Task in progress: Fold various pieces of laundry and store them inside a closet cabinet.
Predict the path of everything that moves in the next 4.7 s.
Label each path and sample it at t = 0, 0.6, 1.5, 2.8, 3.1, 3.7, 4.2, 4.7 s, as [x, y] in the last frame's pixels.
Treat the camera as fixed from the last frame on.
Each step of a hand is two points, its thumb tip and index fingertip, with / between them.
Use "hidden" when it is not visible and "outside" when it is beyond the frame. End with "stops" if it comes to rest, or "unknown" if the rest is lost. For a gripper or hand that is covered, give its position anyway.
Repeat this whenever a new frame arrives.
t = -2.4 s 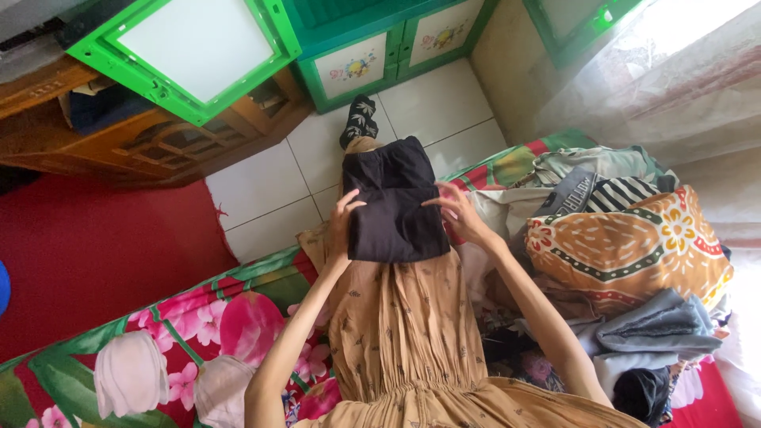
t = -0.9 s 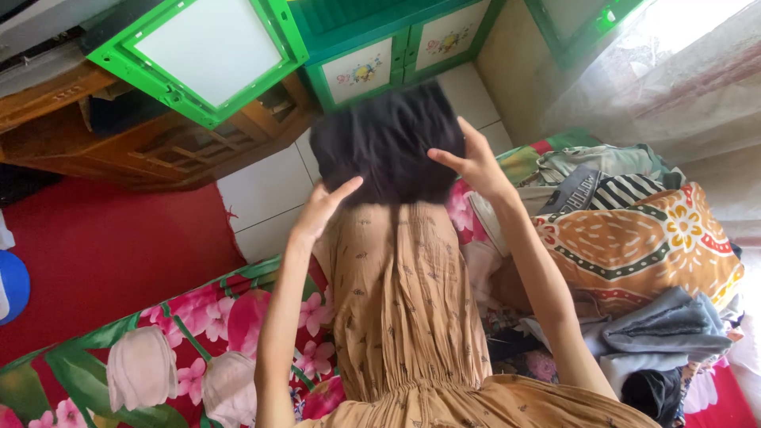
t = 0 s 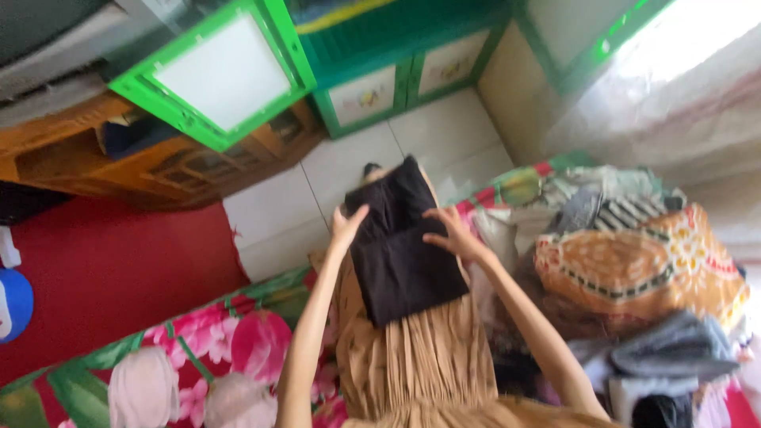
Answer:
black garment: [404, 241] [404, 238] [403, 236] [405, 234] [402, 231] [400, 229] [394, 193] [382, 184]
left hand: [365, 208]/[345, 203] [350, 203]/[331, 199] [377, 262]/[359, 254] [372, 249]/[386, 245] [368, 246]/[381, 242] [367, 240]/[367, 231] [361, 209]/[360, 231] [345, 203]/[332, 210]
right hand: [425, 240]/[424, 216] [432, 239]/[436, 222] [443, 254]/[451, 238] [471, 258]/[448, 227] [460, 265]/[445, 230] [435, 260]/[425, 229] [436, 185]/[438, 184] [417, 165]/[431, 164]

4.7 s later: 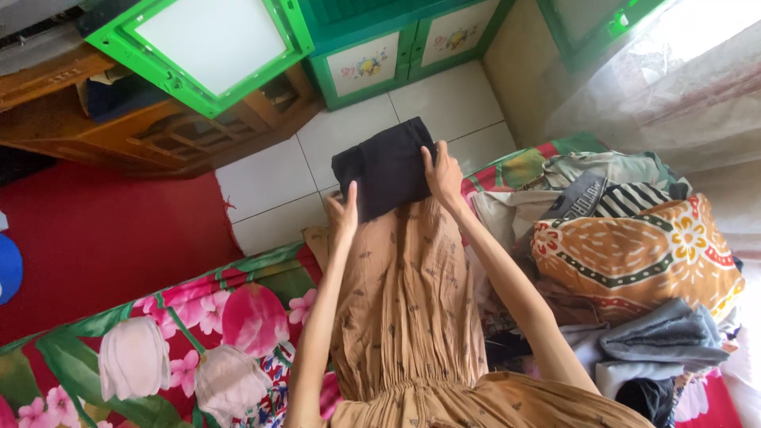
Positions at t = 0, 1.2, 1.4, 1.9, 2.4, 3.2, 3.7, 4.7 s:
black garment: [386, 169] [403, 198] [400, 198] [406, 198] [406, 184] [405, 193] [405, 192] [396, 188]
left hand: [348, 187]/[334, 194] [350, 171]/[338, 188] [364, 161]/[353, 182] [359, 164]/[351, 189] [370, 158]/[353, 166] [360, 186]/[356, 210] [361, 151]/[357, 154] [359, 167]/[339, 171]
right hand: [424, 150]/[438, 150] [433, 175]/[452, 161] [431, 162]/[450, 159] [446, 164]/[459, 163] [453, 181]/[455, 188] [458, 196]/[455, 202] [451, 146]/[451, 154] [430, 179]/[452, 178]

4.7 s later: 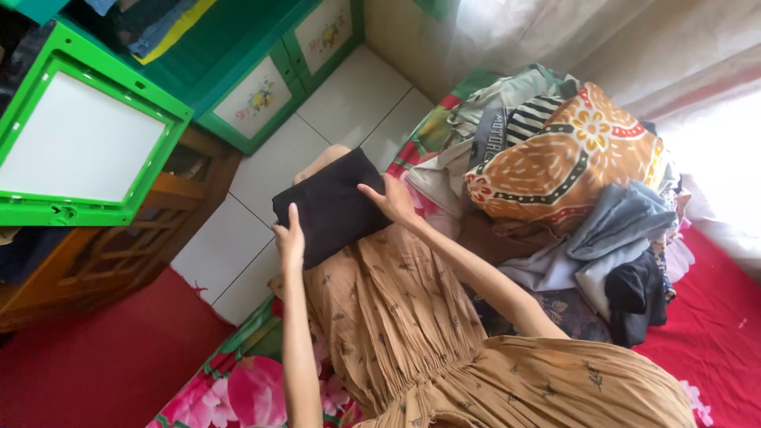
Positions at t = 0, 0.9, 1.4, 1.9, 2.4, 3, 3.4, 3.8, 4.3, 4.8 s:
black garment: [335, 207] [327, 221] [323, 230] [313, 243] [282, 271] [233, 303] [299, 226] [316, 219] [324, 213] [324, 213]
orange batik cloth: [568, 164] [568, 164] [568, 164] [568, 164] [568, 164] [568, 164] [568, 164] [568, 164] [568, 164] [561, 181]
left hand: [291, 204]/[277, 214] [307, 230]/[324, 224] [302, 234]/[300, 243] [286, 252]/[295, 249] [274, 276]/[289, 267] [242, 303]/[261, 288] [279, 234]/[286, 228] [277, 230]/[283, 235] [253, 239]/[255, 240] [222, 251]/[225, 246]
right hand: [361, 186]/[383, 174] [373, 204]/[368, 180] [369, 196]/[367, 184] [365, 198]/[362, 188] [335, 235]/[329, 215] [306, 251]/[292, 229] [359, 205]/[359, 191] [373, 197]/[375, 181] [585, 136]/[611, 116] [609, 163]/[614, 143]

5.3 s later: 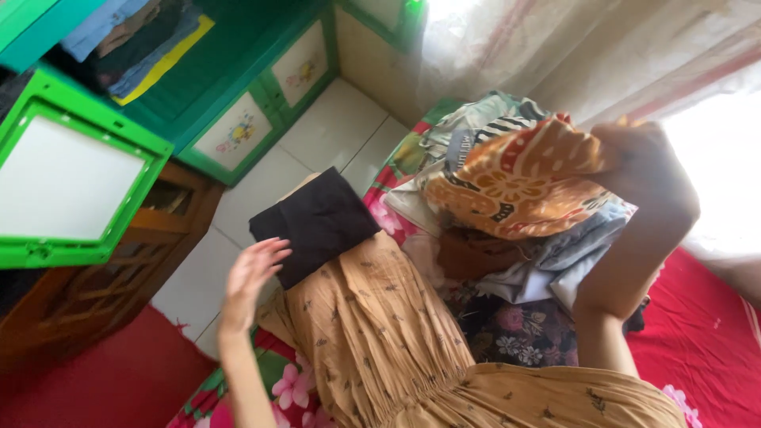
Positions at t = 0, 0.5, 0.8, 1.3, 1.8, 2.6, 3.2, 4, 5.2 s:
orange batik cloth: [523, 178] [375, 253] [327, 232] [323, 234] [320, 234] [306, 229] [315, 230] [308, 229] [316, 241]
left hand: [262, 254]/[276, 239] [249, 248]/[324, 224] [244, 248]/[252, 223] [262, 259]/[259, 249] [278, 277]/[263, 282] [225, 241]/[242, 226] [226, 227]/[244, 215] [219, 230]/[237, 220] [263, 275]/[269, 274]
right hand: [570, 170]/[584, 141] [489, 255]/[481, 221] [410, 237]/[431, 219] [409, 193]/[383, 196] [369, 215]/[364, 202] [331, 157]/[323, 154] [357, 179]/[358, 181] [352, 143]/[339, 160] [342, 199]/[345, 185]

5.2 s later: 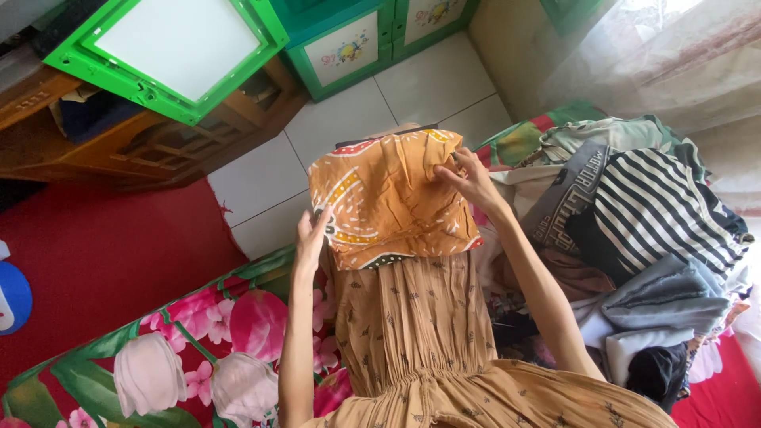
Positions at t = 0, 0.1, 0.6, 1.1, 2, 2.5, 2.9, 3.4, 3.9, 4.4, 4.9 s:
orange batik cloth: [392, 200] [393, 199] [392, 199] [393, 196] [391, 196] [393, 197] [393, 196] [388, 196] [400, 188] [446, 142] [433, 198]
left hand: [327, 209]/[329, 211] [329, 208]/[332, 208] [340, 211]/[347, 212] [350, 169]/[364, 159] [312, 180]/[331, 183] [318, 172]/[333, 170] [316, 185]/[316, 183] [339, 218]/[334, 212] [347, 207]/[364, 198] [324, 190]/[339, 170] [345, 191]/[368, 157]
right hand: [438, 170]/[443, 158] [450, 160]/[443, 159] [447, 179]/[456, 162] [403, 190]/[402, 163] [432, 183]/[424, 172] [456, 157]/[453, 148] [459, 156]/[475, 140] [385, 210]/[391, 169] [385, 236]/[391, 206] [480, 176]/[482, 152] [500, 143]/[481, 141]

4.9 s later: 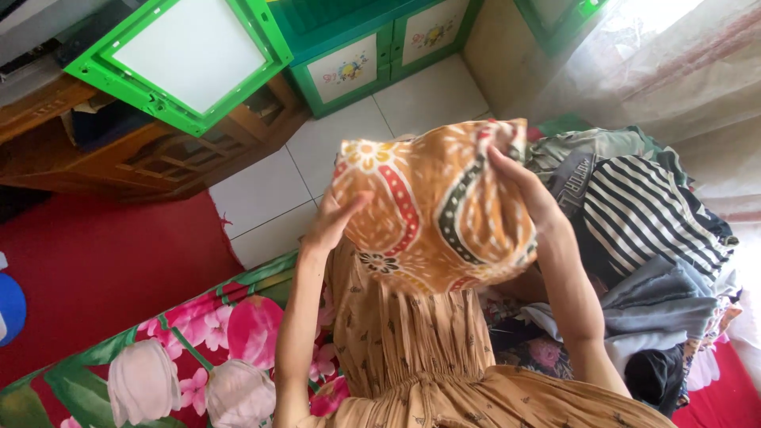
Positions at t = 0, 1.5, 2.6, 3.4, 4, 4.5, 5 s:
black garment: hidden hidden hidden hidden [435, 177] [399, 178] [511, 150]
orange batik cloth: [433, 204] [395, 184] [393, 184] [395, 180] [345, 180] [257, 190] [325, 163]
left hand: [349, 196]/[371, 166] [336, 179]/[347, 188] [299, 192]/[326, 206] [362, 176]/[359, 177] [311, 192]/[322, 178] [234, 201]/[222, 186] [302, 170]/[291, 151]
right hand: [497, 153]/[478, 151] [441, 165]/[435, 171] [468, 161]/[458, 172] [446, 174]/[450, 174] [460, 153]/[438, 172] [427, 173]/[423, 169] [540, 154]/[543, 146]

